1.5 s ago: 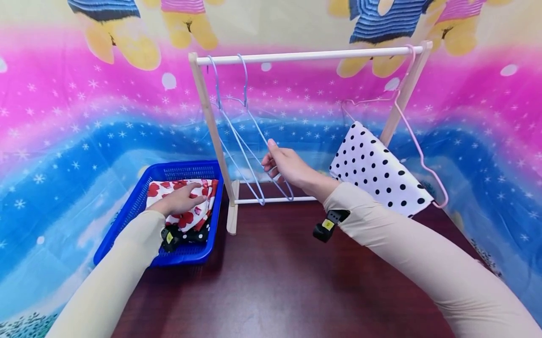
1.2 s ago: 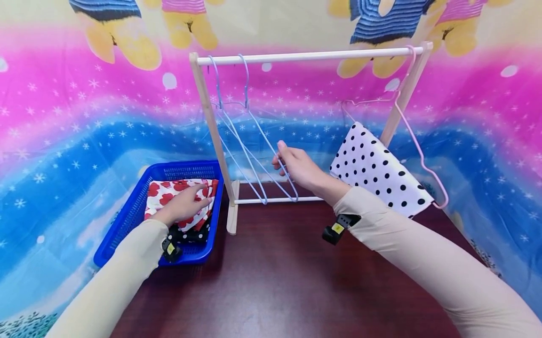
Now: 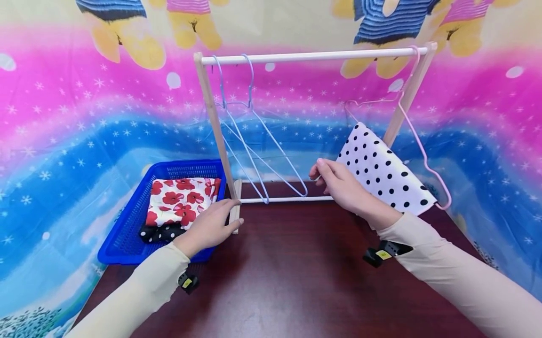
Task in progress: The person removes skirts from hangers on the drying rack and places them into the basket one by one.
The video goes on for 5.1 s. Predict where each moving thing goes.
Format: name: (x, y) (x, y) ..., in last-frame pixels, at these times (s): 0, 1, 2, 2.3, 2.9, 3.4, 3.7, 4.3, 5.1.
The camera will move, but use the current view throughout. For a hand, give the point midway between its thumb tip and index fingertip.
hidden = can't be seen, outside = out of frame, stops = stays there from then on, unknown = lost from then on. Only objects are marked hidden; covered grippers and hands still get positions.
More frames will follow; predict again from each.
white skirt with black polka dots: (382, 170) (382, 170) (382, 170) (382, 170) (382, 170) (392, 177) (391, 177) (396, 178) (387, 175)
left hand: (244, 212) (270, 228) (297, 233) (303, 234) (315, 228) (323, 226) stops
right hand: (317, 169) (336, 177) (366, 172) (393, 156) (427, 140) (419, 144) (413, 146) (420, 153) (419, 151)

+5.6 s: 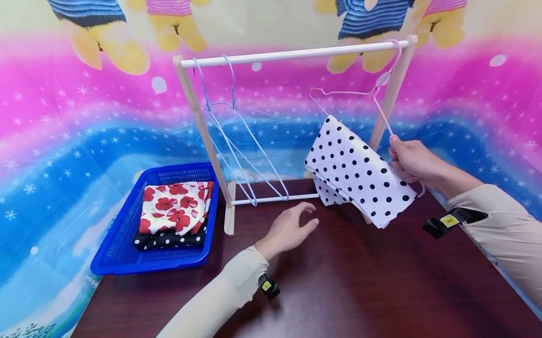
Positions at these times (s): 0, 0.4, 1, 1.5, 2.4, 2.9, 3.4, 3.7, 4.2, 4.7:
white skirt with black polka dots: (359, 171) (355, 170) (346, 170) (338, 168) (330, 168) (327, 168) (321, 169) (315, 169) (312, 169) (309, 169)
pink wire hanger: (370, 118) (365, 119) (359, 118) (352, 118) (343, 118) (339, 118) (333, 119) (328, 119) (324, 119) (321, 119)
left hand: (320, 215) (316, 207) (310, 205) (306, 205) (300, 205) (297, 206) (295, 206) (294, 206) (296, 205) (289, 198)
right hand: (399, 147) (394, 146) (387, 148) (380, 149) (372, 150) (368, 151) (361, 152) (356, 152) (351, 152) (348, 154)

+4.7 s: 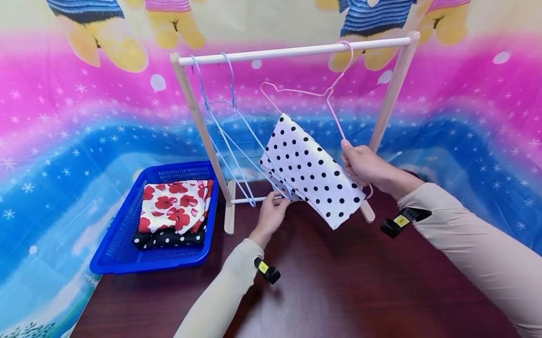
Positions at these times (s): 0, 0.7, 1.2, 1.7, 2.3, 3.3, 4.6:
white skirt with black polka dots: (311, 170) (309, 170) (306, 171) (303, 172) (299, 172) (301, 176) (301, 182)
left hand: (290, 197) (293, 190) (296, 185) (292, 181) (290, 181) (291, 185) (283, 193)

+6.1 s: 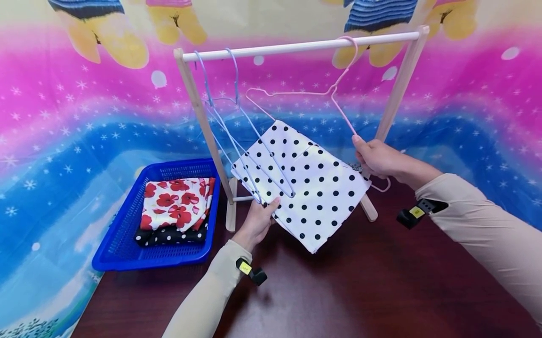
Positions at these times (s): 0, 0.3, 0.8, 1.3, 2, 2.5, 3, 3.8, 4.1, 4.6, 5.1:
white skirt with black polka dots: (302, 184) (301, 187) (302, 188) (302, 190) (300, 192) (300, 194) (298, 195) (299, 198) (300, 200) (303, 201) (298, 200)
left hand: (281, 195) (280, 197) (280, 200) (282, 204) (278, 207) (276, 211) (270, 213) (272, 217) (273, 221) (276, 227) (269, 224)

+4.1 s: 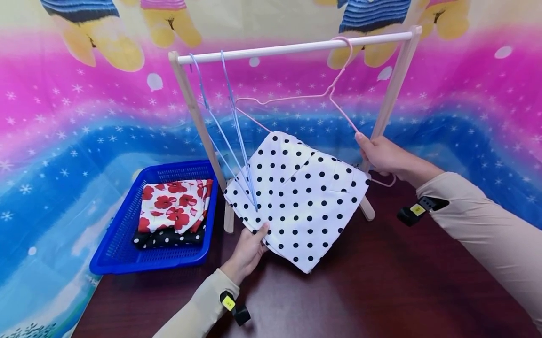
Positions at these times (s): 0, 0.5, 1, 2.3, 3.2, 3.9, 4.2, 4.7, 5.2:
white skirt with black polka dots: (297, 200) (301, 202) (296, 200) (294, 199) (288, 226) (285, 238) (285, 240) (282, 238) (280, 236)
pink wire hanger: (321, 118) (321, 117) (321, 116) (325, 115) (342, 113) (340, 112) (337, 112) stops
left hand: (271, 221) (274, 227) (267, 224) (258, 228) (250, 229) (244, 230) (246, 228) (243, 223) (243, 217)
right hand: (365, 147) (362, 148) (363, 147) (369, 147) (377, 144) (374, 144) stops

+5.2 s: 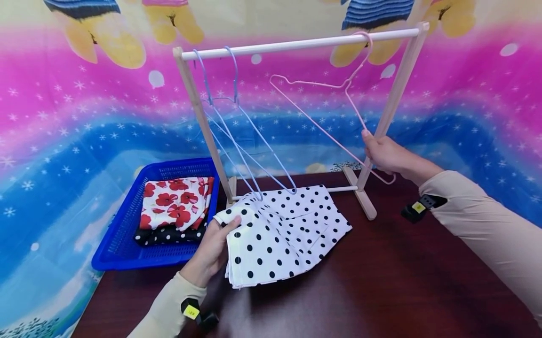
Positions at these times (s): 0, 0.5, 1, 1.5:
white skirt with black polka dots: (281, 235) (276, 230) (264, 228) (251, 223)
left hand: (244, 215) (242, 204) (232, 196) (216, 185)

